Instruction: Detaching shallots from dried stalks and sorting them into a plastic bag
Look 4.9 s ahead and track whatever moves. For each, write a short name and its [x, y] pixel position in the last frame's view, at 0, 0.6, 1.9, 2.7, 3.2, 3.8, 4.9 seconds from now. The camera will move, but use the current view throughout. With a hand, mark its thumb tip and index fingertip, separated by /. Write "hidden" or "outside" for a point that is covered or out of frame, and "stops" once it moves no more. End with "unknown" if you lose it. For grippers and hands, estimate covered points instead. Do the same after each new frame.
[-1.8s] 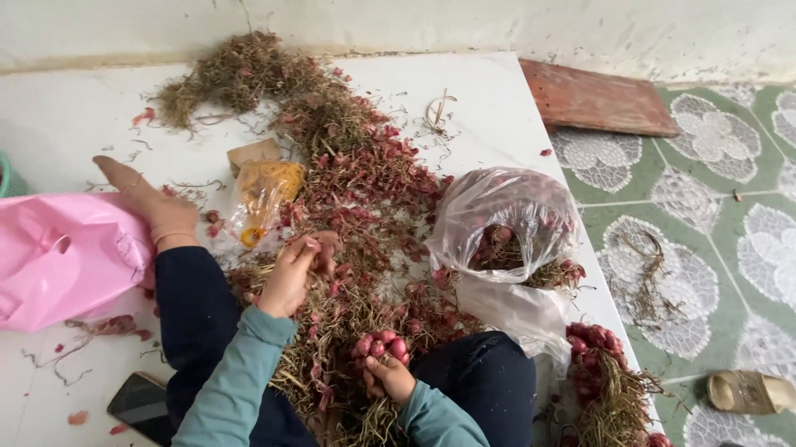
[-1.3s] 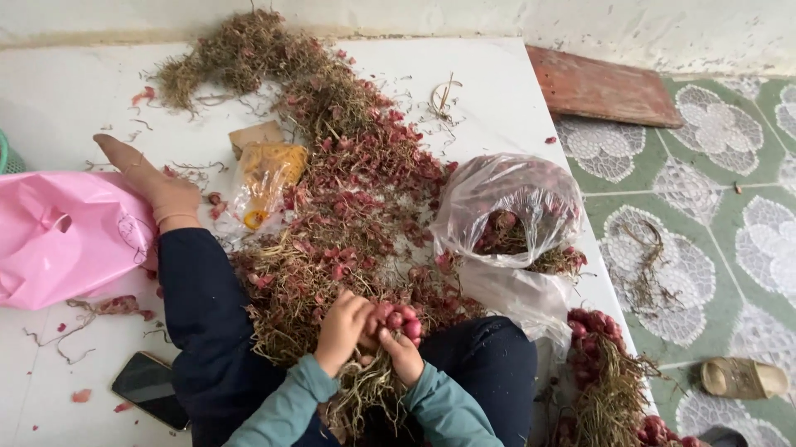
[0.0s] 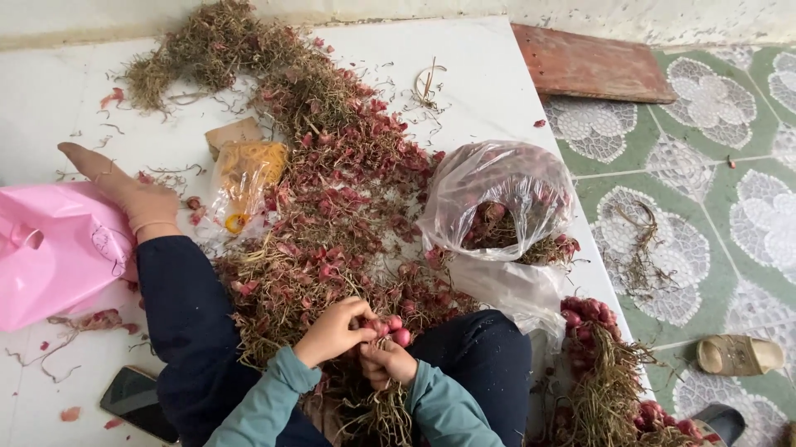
bunch of red shallots with stalks: [386, 340] [342, 408] [385, 341] [361, 366] [347, 380] [351, 385] [392, 331]
tangled clump of dried shallot stalks: [286, 304] [307, 297] [293, 313] stops
left hand: [373, 334]/[370, 325] [354, 325]/[348, 291] [357, 349]/[362, 330] [321, 241]/[306, 228] [342, 294]/[352, 267] [398, 303]/[401, 300] [363, 324]/[360, 325]
right hand: [363, 347]/[377, 361] [350, 443]/[323, 435] [378, 341]/[367, 353] [348, 382]/[346, 393] [340, 402]/[342, 412] [341, 406]/[346, 415] [381, 330]/[369, 327]

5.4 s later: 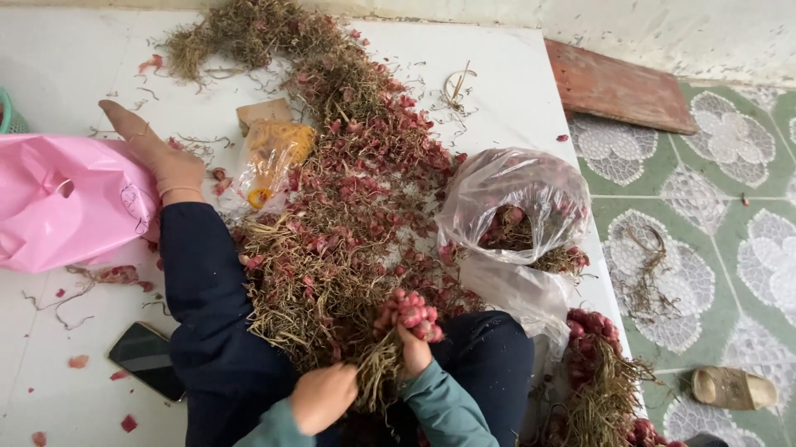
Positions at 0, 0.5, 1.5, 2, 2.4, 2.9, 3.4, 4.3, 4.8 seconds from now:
bunch of red shallots with stalks: [407, 325] [420, 322] [459, 311] [445, 312] [433, 311] [427, 310] [418, 311] [436, 310] [426, 307]
tangled clump of dried shallot stalks: [305, 304] [305, 304] [358, 233] [352, 284] [352, 284] [352, 284] [352, 284] [338, 274] [322, 262]
single red shallot: hidden hidden hidden [328, 243] [300, 223] [238, 182] hidden hidden hidden
left hand: [350, 381]/[344, 383] [354, 296]/[363, 288] [302, 201]/[345, 251] [298, 243]/[303, 223] [364, 245]/[369, 234] [232, 173]/[247, 168] [403, 305]/[397, 300] [310, 211]/[311, 193] [360, 271]/[354, 257]
right hand: [397, 318]/[392, 302] [418, 318]/[417, 334] [463, 308]/[453, 318] [447, 308]/[437, 319] [427, 304]/[419, 315] [418, 304]/[412, 316] [410, 314]/[406, 301] [435, 317]/[431, 320] [418, 309]/[412, 318]

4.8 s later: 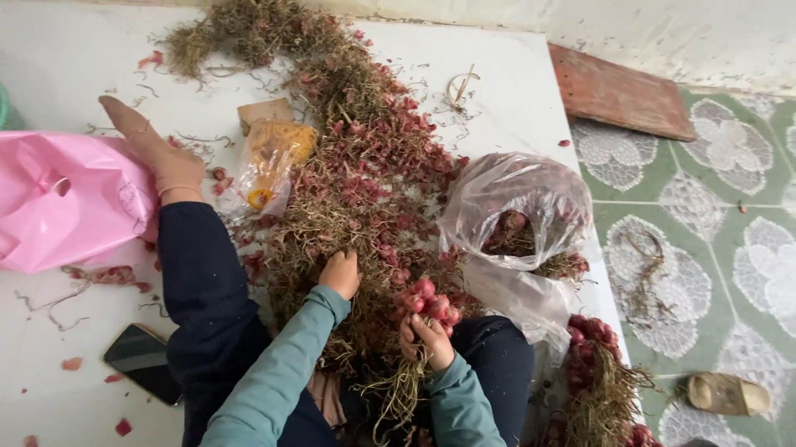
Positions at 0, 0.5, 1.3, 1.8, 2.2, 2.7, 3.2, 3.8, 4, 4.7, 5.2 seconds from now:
bunch of red shallots with stalks: [425, 313] [421, 314] [385, 331] [397, 321] [397, 318] [407, 316] [404, 313] [404, 314] [408, 314] [398, 318] [394, 317]
tangled clump of dried shallot stalks: [330, 267] [330, 267] [330, 267] [330, 267] [330, 267] [330, 267] [330, 267] [330, 267] [330, 267] [313, 255] [290, 250]
left hand: [359, 274]/[353, 261] [368, 306]/[363, 295] [383, 245]/[387, 241] [375, 219]/[378, 208] [382, 278]/[384, 277] [389, 344]/[394, 337] [312, 255]/[303, 240] [263, 246]/[274, 234] [261, 246]/[264, 228] [330, 300]/[325, 243] [352, 244]/[358, 246]
right hand: [417, 314]/[412, 323] [411, 312]/[395, 302] [371, 336]/[367, 352] [387, 324]/[381, 317] [392, 315]/[385, 335] [405, 313]/[396, 307] [400, 311]/[395, 330] [399, 312]/[394, 328] [404, 311]/[399, 330] [390, 319]/[384, 330] [385, 319]/[380, 334]

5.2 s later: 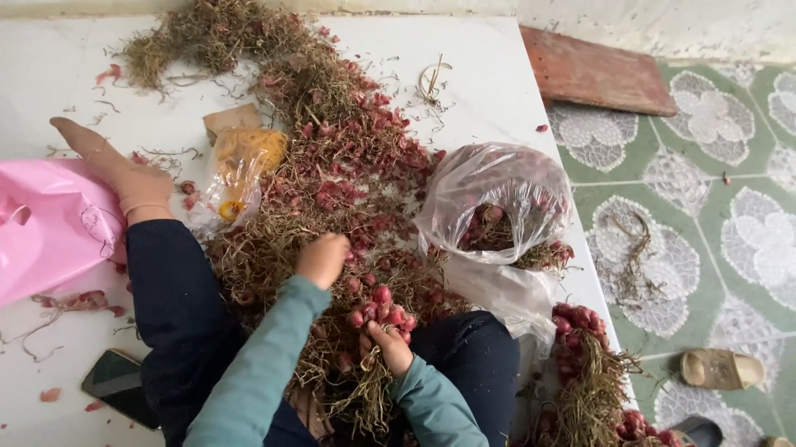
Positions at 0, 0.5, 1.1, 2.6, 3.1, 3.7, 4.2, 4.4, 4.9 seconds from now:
bunch of red shallots with stalks: [381, 320] [379, 318] [381, 314] [444, 313] [435, 305] [412, 307] [396, 310] stops
single red shallot: hidden hidden hidden hidden hidden [311, 246] [323, 272] [330, 277] [365, 277]
left hand: [334, 249]/[341, 250] [347, 263]/[355, 249] [335, 235]/[344, 243] [313, 298]/[325, 303] [370, 247]/[370, 253] [330, 247]/[330, 240] [342, 277]/[337, 266] [348, 280]/[340, 271] [371, 286]/[367, 265]
right hand: [372, 323]/[368, 339] [372, 322]/[368, 336] [372, 316]/[365, 330] [446, 308]/[434, 311] [433, 301]/[424, 311] [408, 302]/[402, 312] [389, 308]/[384, 319] [387, 309]/[384, 320] [390, 302]/[383, 321]

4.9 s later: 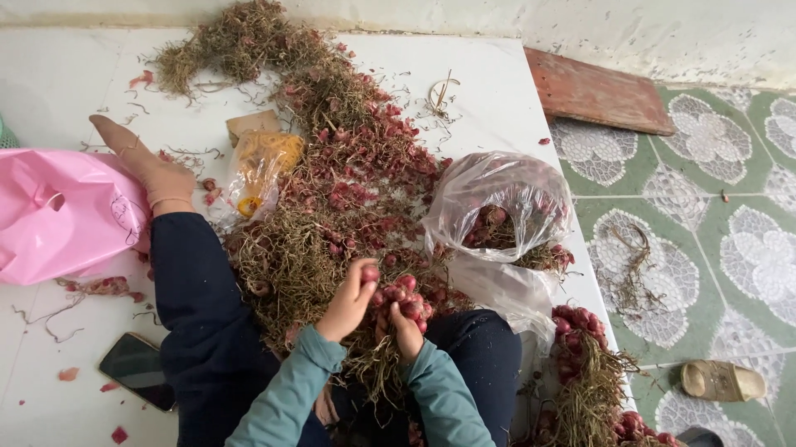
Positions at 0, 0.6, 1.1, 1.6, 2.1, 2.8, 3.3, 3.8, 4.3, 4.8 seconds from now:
bunch of red shallots with stalks: [402, 309] [404, 311] [436, 314] [445, 303] [432, 305] [420, 311] [454, 308] [451, 305] [432, 305] [404, 314]
single red shallot: hidden hidden hidden hidden hidden hidden hidden hidden [354, 291] [375, 318]
left hand: [375, 280]/[372, 260] [385, 314]/[392, 303] [354, 362]/[354, 363] [395, 305]/[395, 304] [370, 257]/[383, 250] [394, 334]/[394, 331] [363, 321]/[365, 309] [333, 304]/[331, 282] [361, 303]/[353, 288] [384, 288]/[367, 305]
right hand: [392, 298]/[385, 317] [395, 316]/[383, 308] [441, 307]/[438, 317] [450, 301]/[440, 306] [426, 295]/[418, 307] [418, 309]/[410, 300] [464, 305]/[456, 312] [448, 302]/[442, 310] [424, 306]/[420, 316] [377, 313]/[378, 318]

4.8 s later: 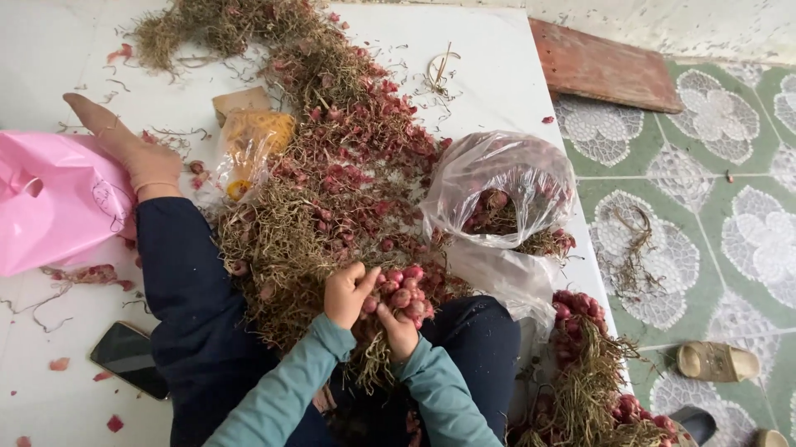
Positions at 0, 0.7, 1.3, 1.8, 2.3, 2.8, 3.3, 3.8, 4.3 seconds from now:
bunch of red shallots with stalks: [399, 299] [447, 296] [434, 295] [390, 300] [390, 303] [413, 292] [460, 292] [417, 293] [409, 293]
left hand: [378, 273]/[362, 290] [298, 300]/[303, 294] [331, 305]/[330, 290] [375, 307]/[362, 297] [377, 298]/[379, 295] [356, 312]/[355, 314] [313, 317]/[317, 309] [308, 305]/[316, 286] [348, 278]/[360, 270]
right hand: [372, 298]/[373, 303] [436, 286]/[429, 299] [410, 294]/[418, 309] [369, 306]/[371, 310] [382, 303]/[375, 306] [408, 287]/[401, 292] [465, 290]/[452, 298] [412, 288]/[403, 301] [393, 298]/[397, 288]

